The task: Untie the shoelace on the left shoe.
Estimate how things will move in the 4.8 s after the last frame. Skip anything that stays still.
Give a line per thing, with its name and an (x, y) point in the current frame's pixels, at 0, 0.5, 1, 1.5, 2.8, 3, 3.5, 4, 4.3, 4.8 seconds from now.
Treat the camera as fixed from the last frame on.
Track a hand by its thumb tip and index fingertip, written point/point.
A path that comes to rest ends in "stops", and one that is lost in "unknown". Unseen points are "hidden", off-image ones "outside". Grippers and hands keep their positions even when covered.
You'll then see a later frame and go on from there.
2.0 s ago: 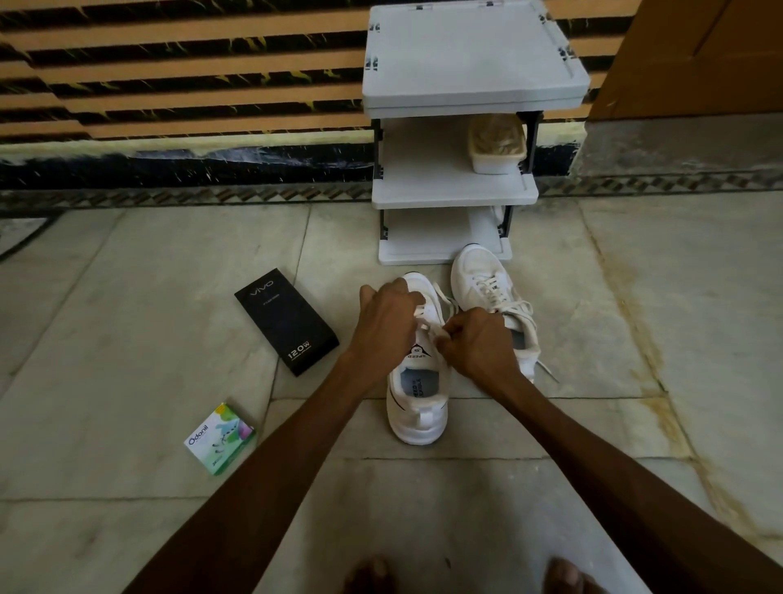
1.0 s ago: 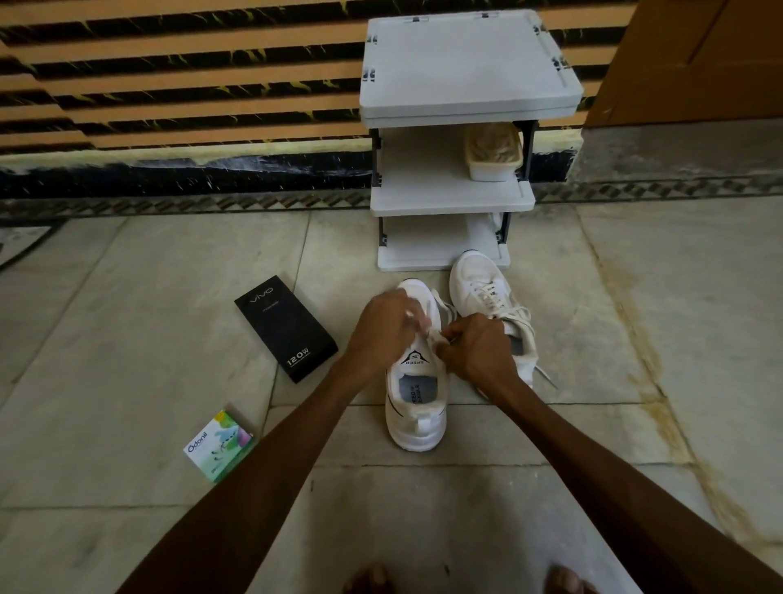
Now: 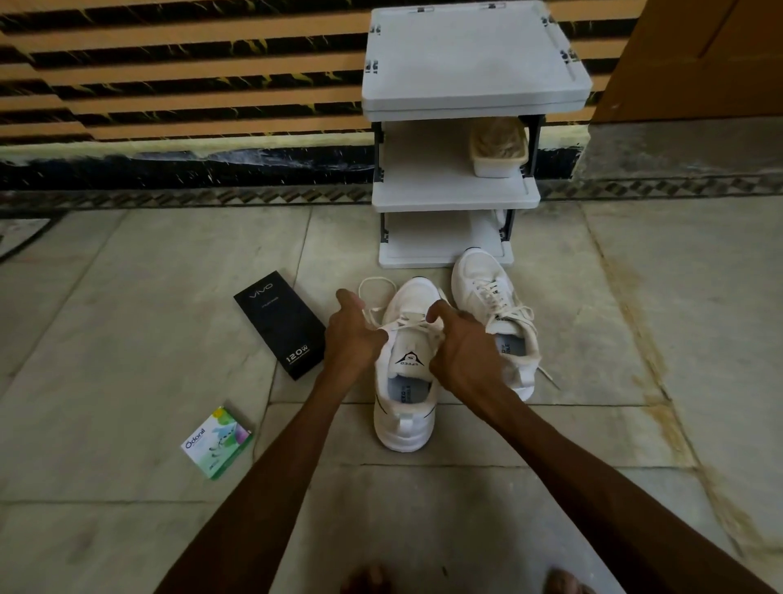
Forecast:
white shoelace: (406, 320) (412, 318) (402, 328) (414, 316) (412, 315) (419, 316) (421, 323) (421, 318) (430, 318) (425, 314)
left hand: (383, 333)/(360, 304) (386, 332)/(364, 306) (402, 333)/(378, 307) (396, 337)/(378, 312) (397, 335)/(385, 314) (400, 336)/(393, 316) (399, 336)/(386, 336) (402, 333)/(409, 303) (417, 338)/(423, 321) (408, 279)/(424, 287)
right hand: (437, 357)/(429, 317) (435, 329)/(432, 328) (405, 323)/(411, 319) (432, 283)/(418, 285) (434, 289)/(423, 289) (444, 310)/(430, 307) (437, 326)/(448, 303) (433, 305)/(443, 313) (439, 337)/(447, 340) (445, 342)/(451, 349)

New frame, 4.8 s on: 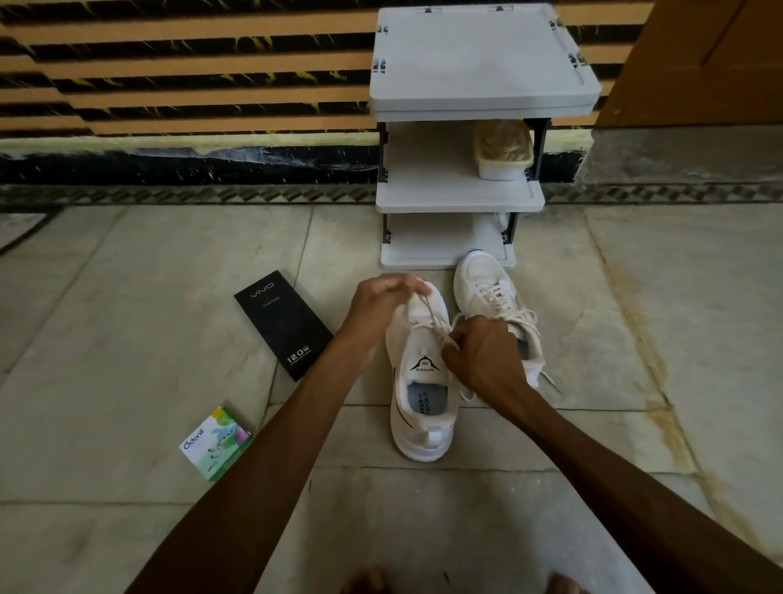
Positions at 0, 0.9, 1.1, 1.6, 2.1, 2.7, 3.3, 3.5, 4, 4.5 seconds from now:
white sneaker: (422, 376) (422, 379) (420, 379) (421, 379) (421, 378) (422, 380) (422, 383) (424, 392) (421, 392) (428, 393)
white shoelace: (429, 316) (429, 326) (425, 320) (430, 320) (420, 319) (431, 322) (398, 314) (419, 334) stops
left hand: (413, 280)/(428, 289) (429, 330)/(416, 327) (399, 270)/(413, 273) (428, 317)/(419, 323) (416, 289)/(413, 298) (420, 328)/(417, 319) (372, 281)/(361, 304) (395, 322)/(387, 338) (400, 348)/(397, 356) (400, 360)/(401, 353)
right hand: (449, 344)/(454, 352) (448, 344)/(455, 359) (450, 345)/(459, 360) (446, 340)/(457, 352) (447, 345)/(457, 354) (444, 344)/(455, 353) (452, 355)/(460, 360) (449, 367)/(461, 373) (446, 371)/(445, 334) (448, 352)/(443, 352)

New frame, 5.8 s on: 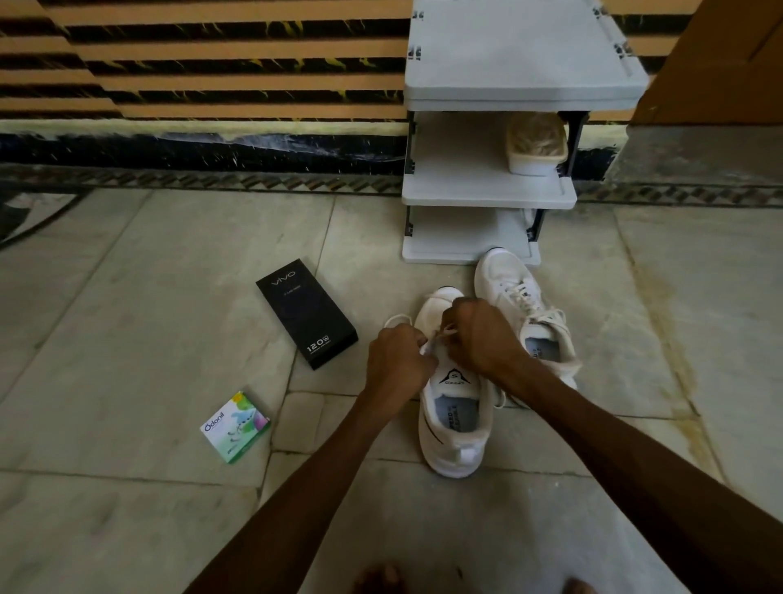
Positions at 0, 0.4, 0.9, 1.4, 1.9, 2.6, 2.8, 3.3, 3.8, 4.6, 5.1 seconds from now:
white shoelace: (436, 336) (465, 320) (457, 313) (451, 308) (454, 315) (454, 321) (457, 324) (458, 321) (453, 323) (432, 315) (391, 307)
left hand: (432, 355)/(424, 367) (429, 360)/(421, 367) (431, 357)/(424, 355) (435, 356)/(446, 323) (437, 348)/(446, 334) (451, 314)/(456, 319) (447, 330)/(450, 329) (456, 336)/(449, 328) (446, 302)/(442, 307) (403, 300)/(408, 295) (436, 353)/(413, 323)
right hand: (451, 337)/(447, 332) (460, 284)/(460, 280) (466, 293)/(459, 295) (458, 329)/(472, 314) (479, 357)/(477, 362) (474, 351)/(468, 352) (475, 351)/(468, 353) (473, 351)/(470, 355) (476, 353)/(469, 351) (480, 357)/(473, 354) (453, 362)/(441, 329)

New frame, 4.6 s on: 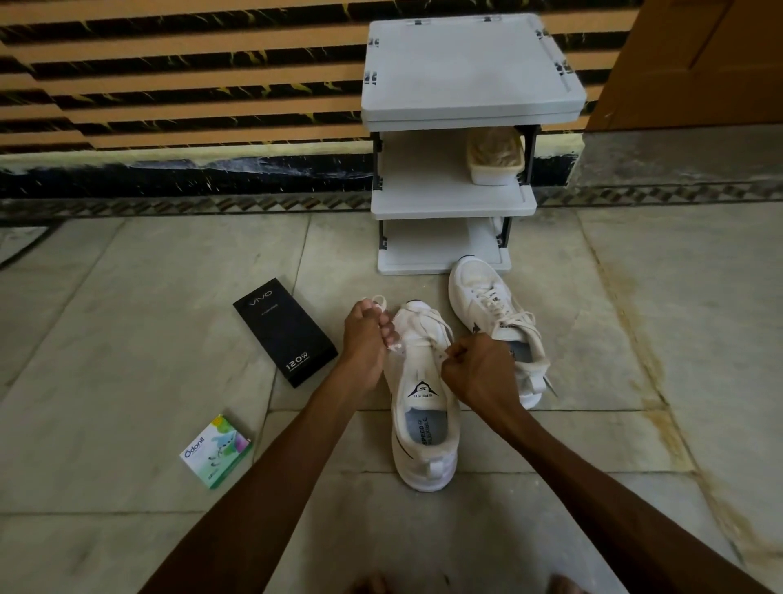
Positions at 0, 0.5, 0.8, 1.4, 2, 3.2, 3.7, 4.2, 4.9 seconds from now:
white shoelace: (406, 325) (366, 319) (368, 324) (364, 325) (362, 322) (365, 316) (436, 278) (406, 344) (411, 313)
left hand: (377, 312)/(381, 307) (412, 362)/(389, 334) (400, 370)/(397, 350) (397, 370)/(393, 366) (402, 367)/(395, 367) (405, 368)/(399, 376) (406, 371)/(396, 365) (408, 370)/(399, 373) (405, 369)/(396, 368)
right hand: (454, 363)/(448, 360) (429, 370)/(417, 338) (442, 357)/(436, 361) (414, 316)/(416, 317) (405, 337)/(414, 332) (416, 338)/(416, 330) (461, 233)/(452, 230) (423, 339)/(418, 332) (413, 338)/(420, 338)

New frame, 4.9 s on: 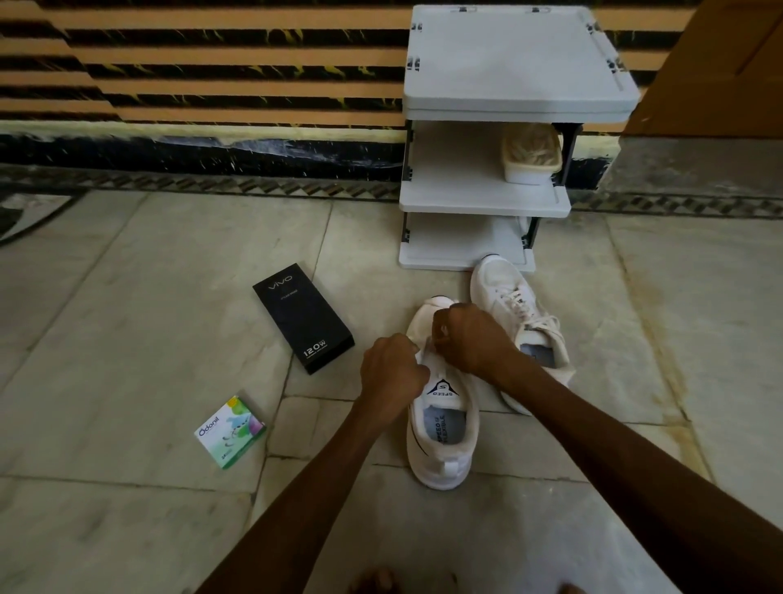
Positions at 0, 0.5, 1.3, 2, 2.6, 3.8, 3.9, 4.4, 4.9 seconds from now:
white shoelace: (434, 309) (443, 308) (444, 319) (475, 324) (450, 304) (451, 310) (452, 313) (480, 232) (439, 329)
left hand: (424, 365)/(415, 363) (428, 363)/(421, 351) (425, 358)/(416, 326) (422, 365)/(422, 334) (437, 372)/(443, 330) (437, 370)/(439, 328) (437, 370)/(438, 326) (439, 373)/(440, 336) (433, 369)/(437, 336)
right hand: (434, 334)/(441, 335) (460, 342)/(459, 323) (461, 337)/(461, 322) (492, 283)/(481, 278) (472, 339)/(471, 335) (457, 337)/(473, 341) (458, 338)/(468, 343) (481, 186)/(469, 216) (441, 339)/(465, 351)

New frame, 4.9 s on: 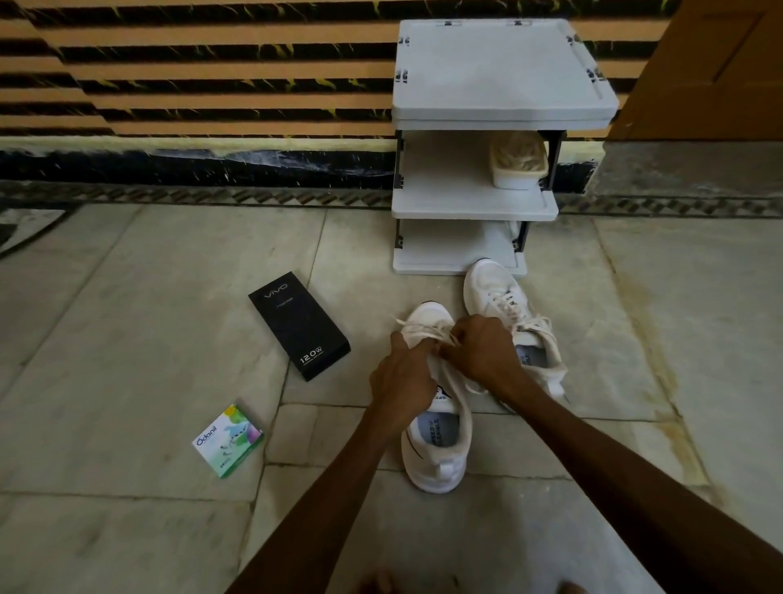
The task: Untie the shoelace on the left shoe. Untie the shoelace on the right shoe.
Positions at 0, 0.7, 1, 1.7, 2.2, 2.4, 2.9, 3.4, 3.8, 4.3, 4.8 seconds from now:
white sneaker: (436, 402) (436, 399) (435, 400) (437, 401) (439, 403) (439, 403) (439, 403) (439, 403) (441, 398) (433, 378) (429, 335)
white shoelace: (433, 333) (454, 290) (466, 277) (478, 262) (611, 221) (651, 284) (696, 357) (685, 392) stops
white sneaker: (515, 327) (515, 327) (515, 327) (515, 327) (515, 327) (515, 327) (515, 327) (515, 327) (515, 327) (507, 340) (503, 340)
left hand: (428, 373)/(432, 340) (429, 369)/(432, 329) (431, 370)/(434, 329) (433, 370)/(430, 335) (512, 298)/(504, 311) (606, 262)/(629, 261) (634, 327)/(653, 329) (585, 346)/(607, 350) (492, 407)/(449, 341) (469, 363)/(442, 316) (462, 345)/(434, 299)
right hand: (436, 342)/(459, 353) (460, 267)/(465, 279) (473, 248)/(476, 260) (489, 235)/(488, 241) (645, 188)/(636, 190) (669, 282)/(665, 259) (719, 356)/(715, 368) (683, 350)/(673, 343) (504, 380)/(513, 321) (496, 377)/(503, 320) (490, 372)/(502, 316)

